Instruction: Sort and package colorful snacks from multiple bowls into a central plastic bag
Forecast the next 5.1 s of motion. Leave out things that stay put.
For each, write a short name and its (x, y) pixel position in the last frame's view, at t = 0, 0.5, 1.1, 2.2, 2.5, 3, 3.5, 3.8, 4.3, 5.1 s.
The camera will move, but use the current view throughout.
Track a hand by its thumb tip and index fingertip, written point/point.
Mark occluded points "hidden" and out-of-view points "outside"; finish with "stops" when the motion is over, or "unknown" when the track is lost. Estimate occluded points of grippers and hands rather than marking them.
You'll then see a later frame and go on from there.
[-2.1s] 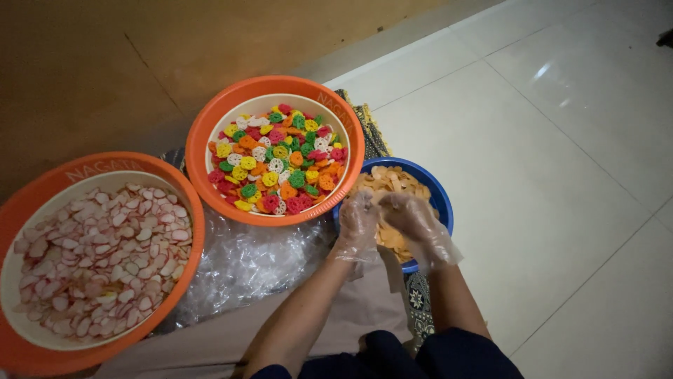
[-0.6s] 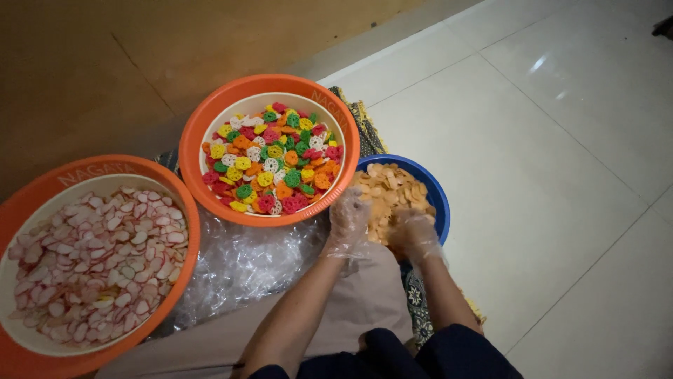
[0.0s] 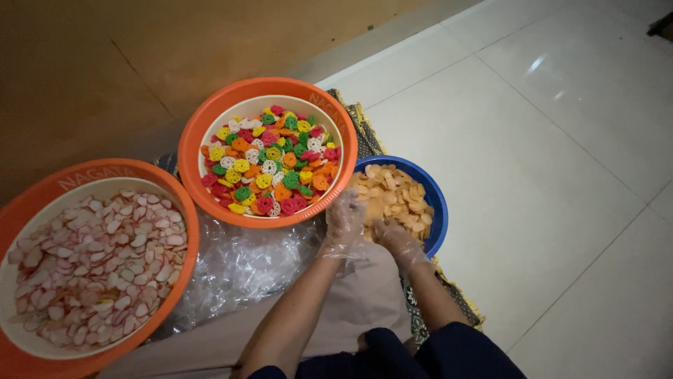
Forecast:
left hand: (352, 200)/(357, 193) (360, 202)/(359, 194) (365, 196)/(362, 192) (361, 196)/(361, 189) (362, 200)/(361, 192) (367, 201)/(362, 191) (358, 187)/(362, 184) (358, 195)/(358, 189) stops
right hand: (370, 247)/(375, 231) (391, 229)/(395, 229) (377, 202)/(378, 188) (378, 239)/(384, 224) (378, 230)/(384, 227) (381, 206)/(382, 201) (393, 188)/(385, 187) (386, 185)/(388, 175) (380, 197)/(378, 192) (394, 203)/(398, 206)

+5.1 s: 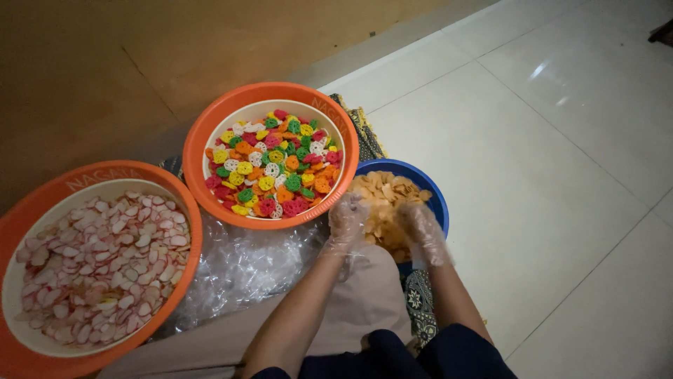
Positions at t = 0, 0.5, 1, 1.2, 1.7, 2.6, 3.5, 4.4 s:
right hand: (394, 208)/(398, 211) (370, 217)/(381, 218) (399, 215)/(397, 198) (390, 243)/(396, 233) (399, 224)/(403, 220) (384, 205)/(383, 191) (390, 238)/(393, 238) (378, 214)/(374, 209)

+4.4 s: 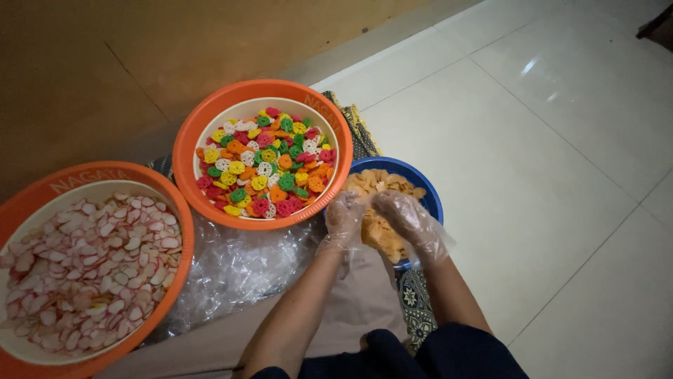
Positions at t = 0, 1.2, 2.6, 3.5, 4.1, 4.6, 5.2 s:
right hand: (373, 210)/(369, 204) (373, 237)/(376, 230) (385, 200)/(386, 194) (381, 234)/(385, 228) (372, 215)/(371, 202) (383, 243)/(390, 245) (390, 217)/(388, 213)

